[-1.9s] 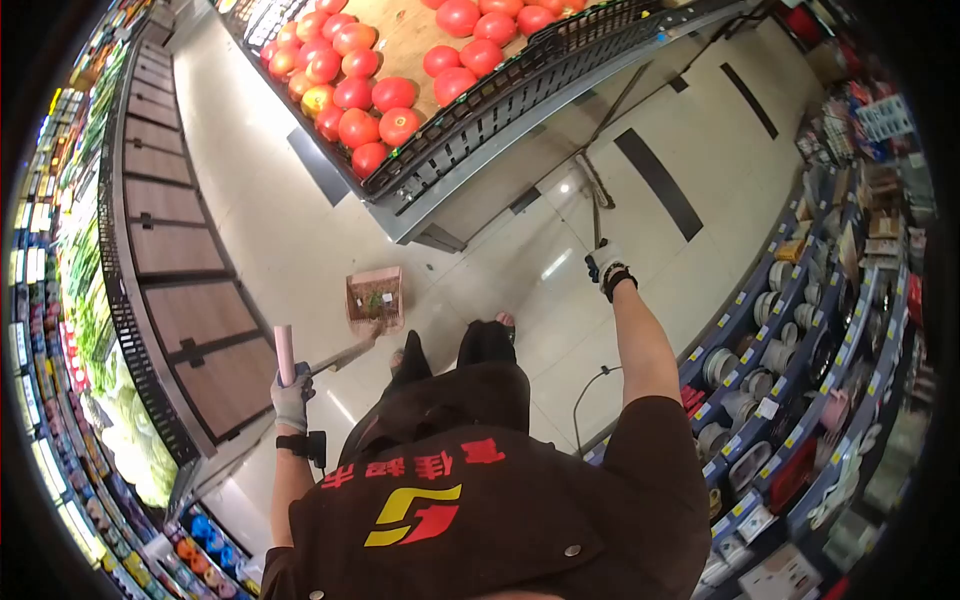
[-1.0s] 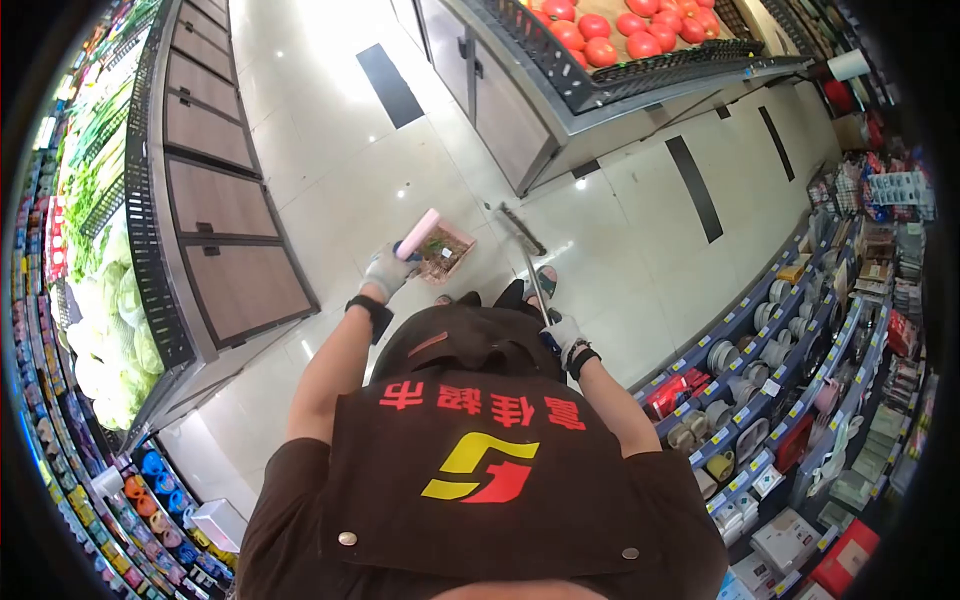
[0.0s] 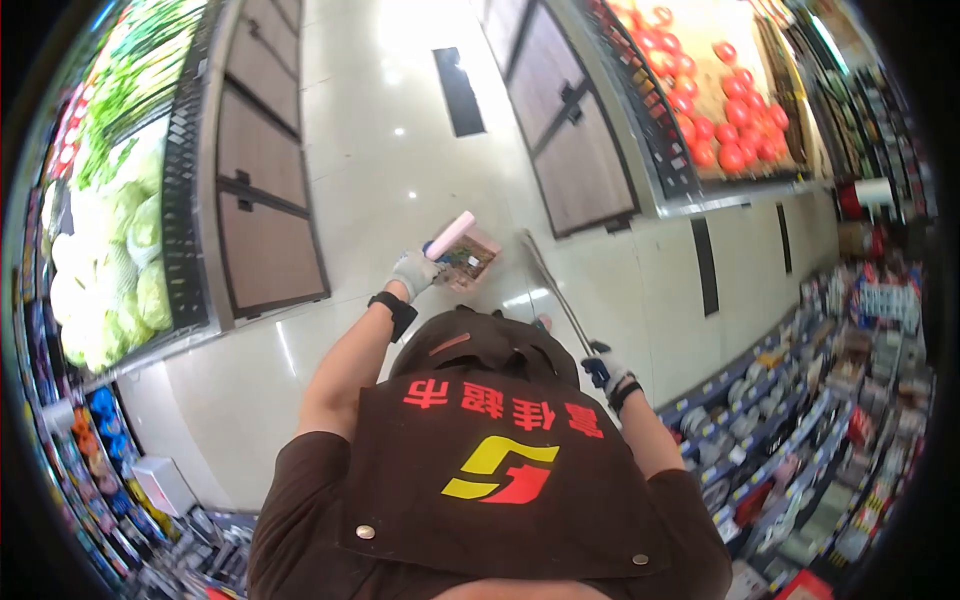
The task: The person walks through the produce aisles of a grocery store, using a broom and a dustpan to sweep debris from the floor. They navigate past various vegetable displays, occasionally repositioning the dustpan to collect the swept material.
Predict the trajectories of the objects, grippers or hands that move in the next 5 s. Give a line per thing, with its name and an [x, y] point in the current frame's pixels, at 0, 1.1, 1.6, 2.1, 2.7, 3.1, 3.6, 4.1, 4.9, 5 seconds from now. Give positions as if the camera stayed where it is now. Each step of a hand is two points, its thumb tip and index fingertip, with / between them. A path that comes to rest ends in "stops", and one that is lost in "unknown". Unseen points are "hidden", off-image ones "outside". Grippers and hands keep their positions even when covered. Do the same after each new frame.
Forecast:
pink long-handled dustpan: [465, 259] [333, 21] outside outside outside outside outside outside outside outside
broom with metal handle: [549, 280] hidden [495, 111] outside outside outside outside outside outside outside
left hand: [451, 263]/[441, 252] [295, 39]/[292, 38] outside outside outside outside outside outside outside outside
right hand: [584, 358]/[587, 346] [491, 109]/[495, 115] [450, 117]/[453, 121] outside outside outside outside outside outside outside

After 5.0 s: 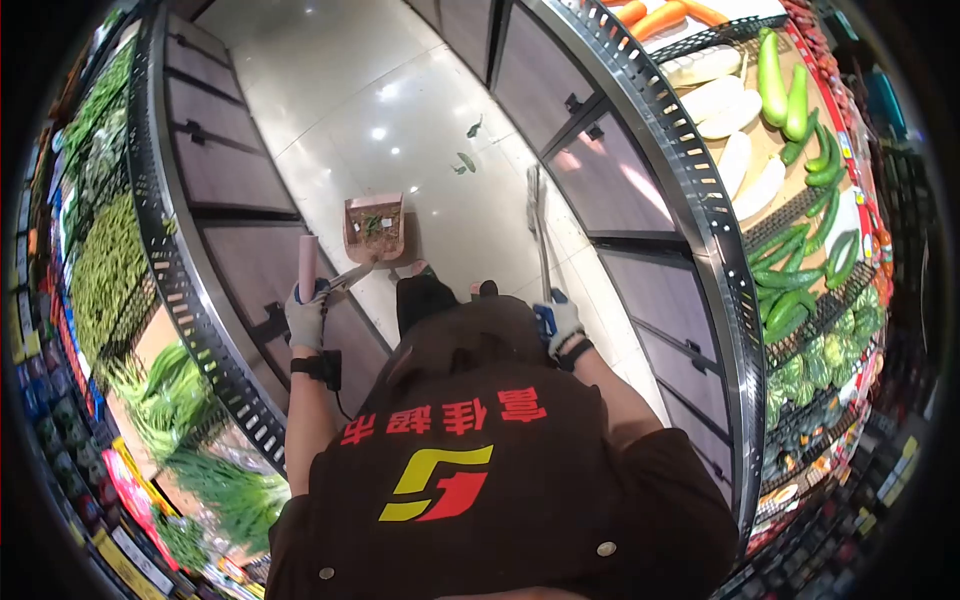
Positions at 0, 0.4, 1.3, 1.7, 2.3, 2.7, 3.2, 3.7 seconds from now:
pink long-handled dustpan: [374, 231] [359, 211] [379, 155] [415, 138] [380, 199] [372, 345] [408, 423] [390, 405]
broom with metal handle: [538, 223] [558, 240] [471, 99] [471, 152] [433, 173] [390, 173] [397, 328] [385, 309]
left hand: [325, 285]/[319, 281] [306, 249]/[303, 247] [380, 181]/[373, 178] [421, 152]/[414, 147] [393, 221]/[382, 223] [414, 386]/[406, 386] [420, 440]/[412, 439] [400, 428]/[392, 431]
right hand: [541, 298]/[541, 298] [541, 249]/[543, 259] [495, 153]/[493, 153] [548, 196]/[536, 178] [543, 187]/[523, 170] [437, 189]/[436, 182] [466, 312]/[456, 306] [464, 274]/[449, 267]

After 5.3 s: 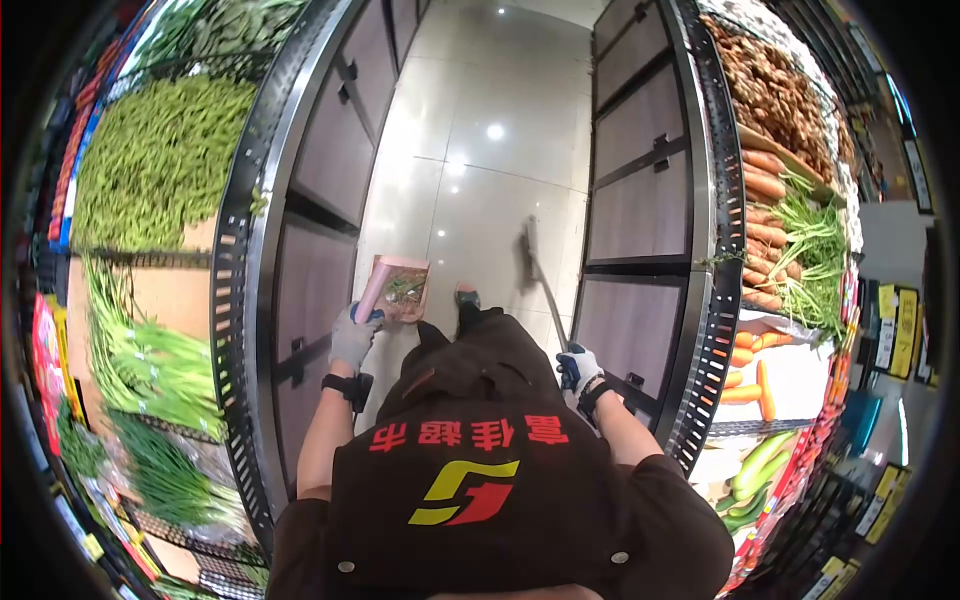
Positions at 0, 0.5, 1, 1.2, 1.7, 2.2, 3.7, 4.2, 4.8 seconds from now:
pink long-handled dustpan: [396, 289] [494, 112] [528, 14] outside outside outside outside outside outside
broom with metal handle: [538, 270] [584, 190] [616, 133] [617, 96] [615, 20] outside outside outside outside
left hand: [380, 315]/[371, 312] [450, 114]/[442, 111] outside outside outside outside outside outside outside
right hand: [559, 356]/[561, 344] [593, 229]/[593, 232] [570, 96]/[573, 100] [575, 64]/[577, 67] outside outside outside outside outside

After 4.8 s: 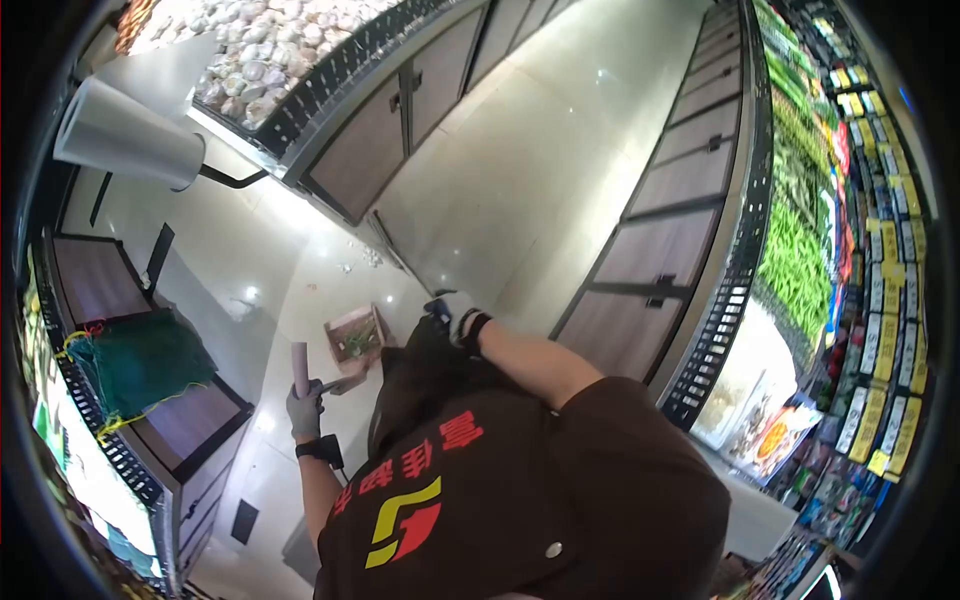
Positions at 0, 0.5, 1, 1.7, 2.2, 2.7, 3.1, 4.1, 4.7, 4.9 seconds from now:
pink long-handled dustpan: [355, 340] [377, 313] [320, 323] [270, 347] [248, 372] [241, 391] [234, 419] [139, 321] [107, 345] [111, 347]
broom with metal handle: [396, 252] [581, 226] [440, 227] [328, 335] [300, 310] [279, 363] [266, 389] [201, 219] [121, 243] [103, 290]
left hand: [318, 386]/[315, 385] [324, 375]/[320, 372] [304, 363]/[295, 361] [270, 361]/[266, 352] [245, 387]/[242, 381] [235, 418]/[233, 413] [230, 434]/[229, 431] [140, 374]/[139, 376] [116, 347]/[116, 352] [124, 357]/[129, 365]
right hand: [428, 299]/[427, 310] [576, 263]/[575, 265] [448, 301]/[449, 300] [385, 383]/[385, 362] [342, 366]/[346, 357] [346, 396]/[347, 377] [311, 403]/[314, 398] [205, 259]/[206, 260] [137, 216]/[137, 210] [115, 248]/[115, 247]

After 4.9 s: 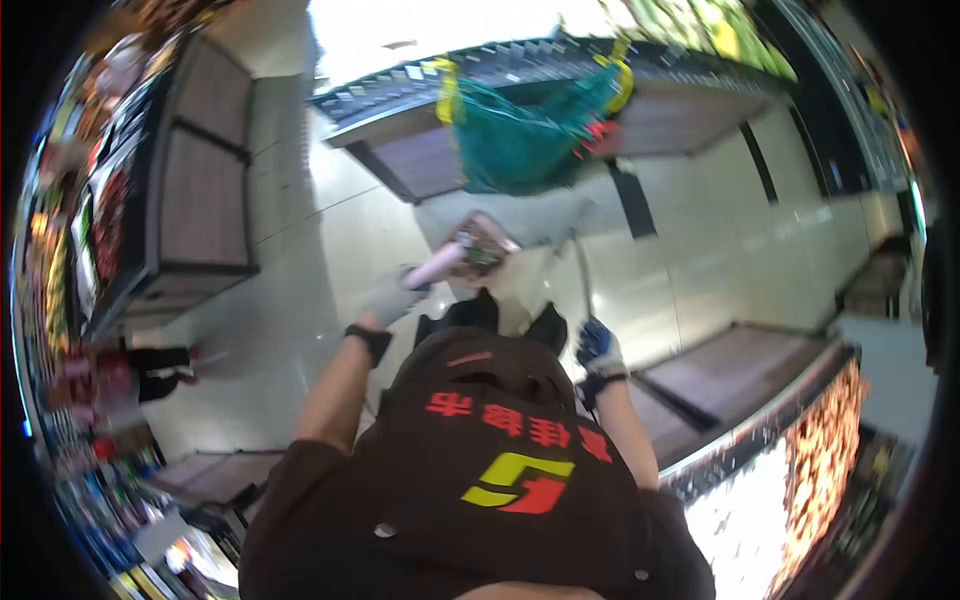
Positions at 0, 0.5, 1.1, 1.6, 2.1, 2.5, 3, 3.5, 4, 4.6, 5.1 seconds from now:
pink long-handled dustpan: [474, 250] [439, 279] [627, 212] [685, 194] [701, 181] [701, 188] [737, 182] [748, 177] [749, 168] [753, 176] [758, 171]
broom with metal handle: [578, 246] [549, 261] [657, 194] [730, 192] [740, 208] [723, 220] [762, 237] [757, 307] [768, 260] [772, 294] [784, 258]
left hand: [430, 288]/[424, 276] [388, 293]/[381, 286] [576, 230]/[562, 220] [646, 197]/[636, 186] [673, 173]/[664, 165] [673, 173]/[668, 164] [710, 160]/[707, 151] [729, 146]/[729, 142] [737, 146]/[736, 142] [740, 149]/[735, 145] [746, 151]/[740, 146]
right hand: [591, 320]/[590, 326] [591, 324]/[593, 325] [677, 243]/[681, 249] [738, 247]/[738, 249] [745, 258]/[747, 264] [740, 284]/[739, 281] [772, 295]/[767, 293] [738, 312]/[740, 313] [748, 277]/[749, 279] [765, 264]/[761, 266] [766, 259]/[768, 262]

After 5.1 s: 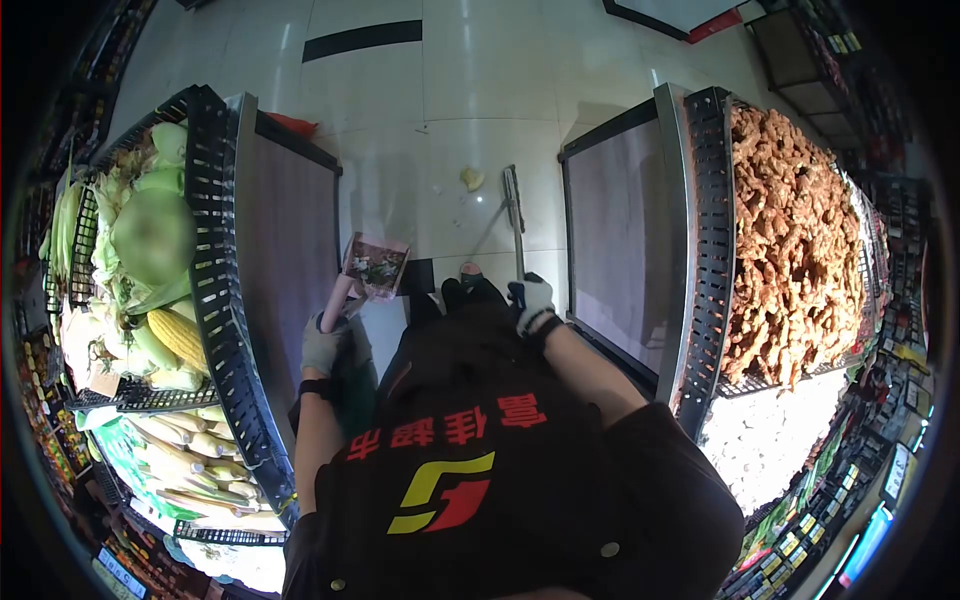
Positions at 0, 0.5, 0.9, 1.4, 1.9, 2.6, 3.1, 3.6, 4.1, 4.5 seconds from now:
pink long-handled dustpan: [370, 268] [393, 264] [386, 294] [378, 315] [355, 287] [383, 124] [379, 111] [351, 199] [348, 244] [339, 222]
broom with metal handle: [516, 219] [501, 191] [427, 291] [416, 314] [428, 239] [441, 98] [434, 100] [460, 133] [395, 249] [401, 178]
left hand: [344, 324]/[334, 316] [375, 313]/[367, 298] [388, 313]/[385, 292] [381, 324]/[379, 303] [346, 303]/[338, 286] [373, 144]/[362, 136] [363, 136]/[352, 133] [335, 251]/[330, 236] [350, 278]/[345, 263] [335, 273]/[322, 259]
right hand: [508, 284]/[513, 283] [506, 254]/[509, 252] [472, 352]/[471, 337] [443, 347]/[442, 359] [466, 309]/[468, 294] [471, 163]/[473, 160] [518, 154]/[514, 146] [491, 205]/[490, 196] [465, 301]/[467, 291] [478, 240]/[473, 216]

